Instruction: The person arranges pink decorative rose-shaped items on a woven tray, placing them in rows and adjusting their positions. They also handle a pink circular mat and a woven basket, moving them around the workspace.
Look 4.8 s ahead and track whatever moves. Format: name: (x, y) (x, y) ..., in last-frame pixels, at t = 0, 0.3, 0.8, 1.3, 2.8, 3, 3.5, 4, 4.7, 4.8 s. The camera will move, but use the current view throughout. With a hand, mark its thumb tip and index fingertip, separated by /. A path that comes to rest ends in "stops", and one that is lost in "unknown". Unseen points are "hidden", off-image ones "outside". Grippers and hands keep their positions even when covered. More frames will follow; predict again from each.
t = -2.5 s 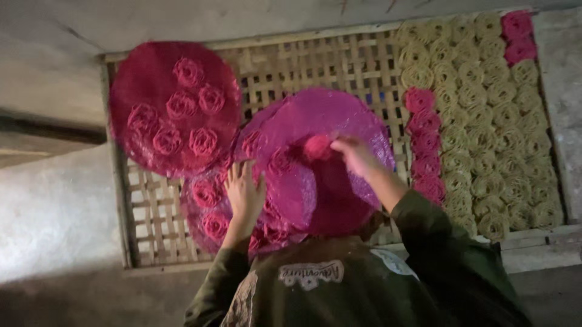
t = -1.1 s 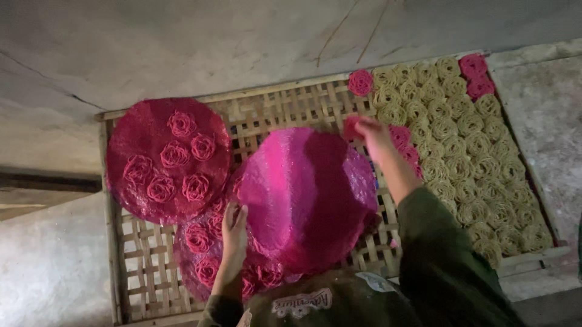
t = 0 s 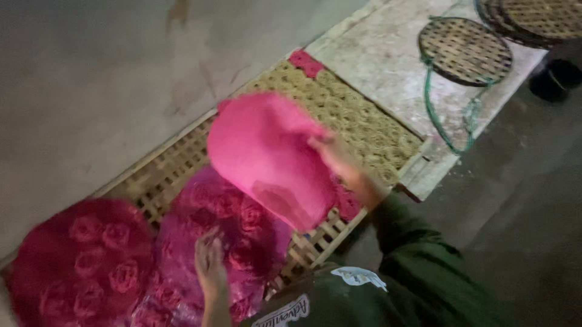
round magenta mat: (271, 159) (383, 48) (405, 44) (380, 39) stops
stack of round woven bamboo trays: (537, 16) (537, 16) (537, 16) (537, 16) (515, 11) (514, 3) outside outside outside (470, 9)
round woven tray with green cord: (465, 51) (465, 51) (465, 51) (465, 51) (465, 51) (454, 34) (468, 15) (474, 1) outside (485, 5)
pink dough rosette: (229, 88) (237, 80) stops
left hand: (216, 240)/(215, 230) (203, 229)/(202, 225) (251, 200)/(250, 198) (279, 188)/(277, 187) (418, 105)/(395, 99) (415, 103)/(393, 99) (427, 89)/(409, 90) (430, 65)/(412, 76) (455, 48)/(431, 57) (445, 62)/(420, 71)
right hand: (312, 143)/(305, 135) (421, 78)/(423, 60) (427, 61)/(426, 58) (462, 132)/(457, 135) (552, 25)/(546, 28) (541, 20)/(543, 21) (533, 4)/(532, 13) outside (488, 44)/(477, 43) (485, 48)/(470, 60)

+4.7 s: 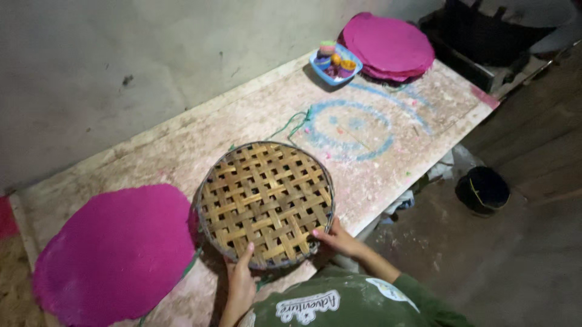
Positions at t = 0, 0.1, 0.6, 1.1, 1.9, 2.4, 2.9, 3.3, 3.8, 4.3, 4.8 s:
stack of round woven bamboo trays: (266, 203) (271, 205) (385, 90) (409, 18) (404, 24) hidden hidden hidden hidden hidden hidden
round woven tray with green cord: (262, 216) (268, 217) (370, 100) (402, 31) (403, 33) hidden hidden hidden hidden hidden hidden
left hand: (251, 247)/(244, 237) (253, 252)/(237, 247) (348, 165)/(320, 138) (280, 211)/(266, 196) (294, 210)/(281, 199) outside outside outside outside outside outside
right hand: (316, 231)/(321, 215) (321, 228)/(317, 228) (412, 141)/(399, 136) (421, 47)/(410, 47) (298, 145)/(300, 124) (185, 272)/(168, 262) (179, 201)/(187, 190) outside outside outside outside

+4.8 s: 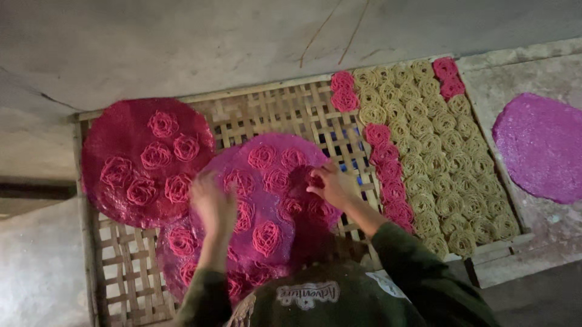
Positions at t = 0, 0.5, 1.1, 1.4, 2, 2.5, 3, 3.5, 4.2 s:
pink dough rosette: (314, 179) (357, 129) (350, 114) stops
pink dough rosette: (293, 158) (292, 158) (324, 152) (348, 137) (355, 130) stops
pink dough rosette: (262, 157) (262, 157) (262, 157) (262, 157) (264, 157) (331, 162) (358, 150) (356, 143) (356, 143)
pink dough rosette: (277, 181) (277, 181) (277, 181) (277, 181) (277, 181) (277, 181) (278, 174) (278, 170) (359, 162)
pink dough rosette: (294, 206) (294, 206) (294, 206) (294, 206) (294, 206) (294, 206) (294, 206) (294, 206) (283, 195)
left hand: (232, 185)/(215, 170) (289, 160)/(282, 150) (316, 155)/(309, 145) (264, 156)/(246, 143) (259, 160)/(242, 153) (320, 173)/(306, 149) (272, 172)/(269, 161) (277, 172)/(269, 170) (306, 196)/(301, 183)
right hand: (313, 188)/(317, 173) (357, 125)/(353, 121) (331, 143)/(343, 139) (343, 142)/(342, 129) (319, 173)/(321, 161) (335, 153)/(333, 146) (348, 155)/(349, 142) (308, 185)/(304, 180) (362, 160)/(366, 148)

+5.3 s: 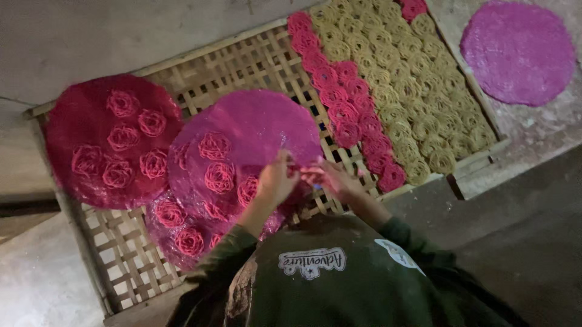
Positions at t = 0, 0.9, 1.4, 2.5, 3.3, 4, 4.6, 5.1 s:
pink dough rosette: (305, 173) (347, 155) (347, 155) (347, 155) (347, 155) (347, 155) hidden hidden
pink dough rosette: (249, 191) (250, 198) (330, 200) (349, 170) (349, 170) (349, 170) hidden hidden
pink dough rosette: (220, 176) (220, 176) (220, 176) (208, 171) (345, 193) (361, 186) hidden hidden
pink dough rosette: (215, 145) (215, 145) (215, 145) (215, 145) (215, 145) (215, 145) (211, 154) (281, 55)
left hand: (298, 170)/(290, 160) (247, 189)/(240, 181) (319, 211)/(311, 188) (205, 167)/(193, 157) (312, 224)/(288, 196) (221, 212)/(206, 198) (218, 188)/(198, 173) (209, 191)/(199, 187)
right hand: (320, 162)/(313, 158) (357, 184)/(359, 179) (331, 191)/(322, 182) (366, 186)/(365, 177) (346, 192)/(341, 181) (349, 143)/(353, 139) (221, 158)/(223, 154) (287, 49)/(284, 49)

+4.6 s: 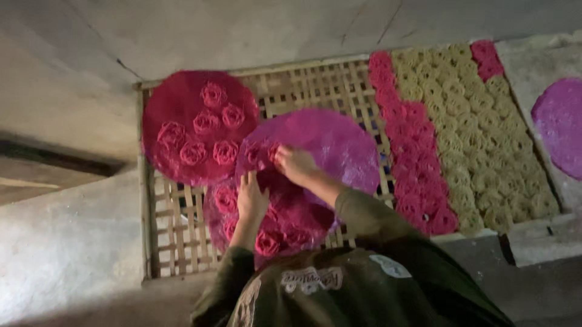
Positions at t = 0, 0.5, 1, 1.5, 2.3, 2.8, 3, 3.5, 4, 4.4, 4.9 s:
round magenta mat: (316, 166) (316, 166) (316, 166) (316, 166) (322, 169) (466, 97) (504, 106) (508, 112) stops
pink dough rosette: (276, 155) (357, 86) (361, 66) stops
pink dough rosette: hidden hidden hidden hidden hidden (317, 143) (317, 143) (338, 141) (361, 90) (366, 84) (366, 84)
pink dough rosette: hidden hidden hidden hidden hidden (291, 145) (291, 145) (291, 145) (287, 150) (313, 142) (368, 103)
left hand: (267, 190)/(253, 172) (260, 190)/(251, 184) (262, 190)/(242, 184) (271, 179)/(250, 155) (271, 172)/(257, 158) (289, 149)/(283, 136) (307, 147)/(298, 137) (340, 149)/(327, 135) (286, 157)/(275, 145) (313, 151)/(303, 138) (259, 165)/(242, 160)
right hand: (277, 164)/(279, 160) (360, 81)/(356, 81) (361, 66)/(367, 52) (294, 215)/(296, 174) (338, 207)/(334, 187) (512, 122)/(508, 118) (561, 139)/(566, 139) (348, 139)/(344, 139) (362, 92)/(366, 76) (330, 139)/(330, 134) (366, 106)/(369, 95)

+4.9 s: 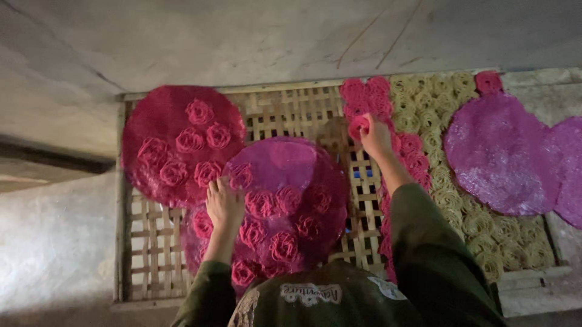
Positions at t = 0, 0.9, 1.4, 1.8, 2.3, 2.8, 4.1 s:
pink dough rosette: (239, 176) (354, 149) (365, 149) stops
pink dough rosette: (318, 199) (318, 199) (329, 187) (360, 171) (369, 166) stops
pink dough rosette: (287, 200) (287, 200) (287, 200) (291, 202) (312, 207) (338, 200) (375, 190)
pink dough rosette: (261, 203) (261, 203) (261, 203) (261, 203) (261, 203) (262, 198) (288, 210)
left hand: (241, 185)/(225, 179) (306, 196)/(300, 175) (324, 203)/(323, 188) (309, 200)/(298, 181) (306, 209)/(306, 202) (259, 196)/(249, 185) (287, 209)/(280, 189)
right hand: (359, 128)/(363, 116) (353, 148)/(354, 133) (350, 174)/(352, 169) (364, 174)/(364, 163) (343, 191)/(334, 199) (348, 199)/(350, 190) (309, 214)/(305, 205)

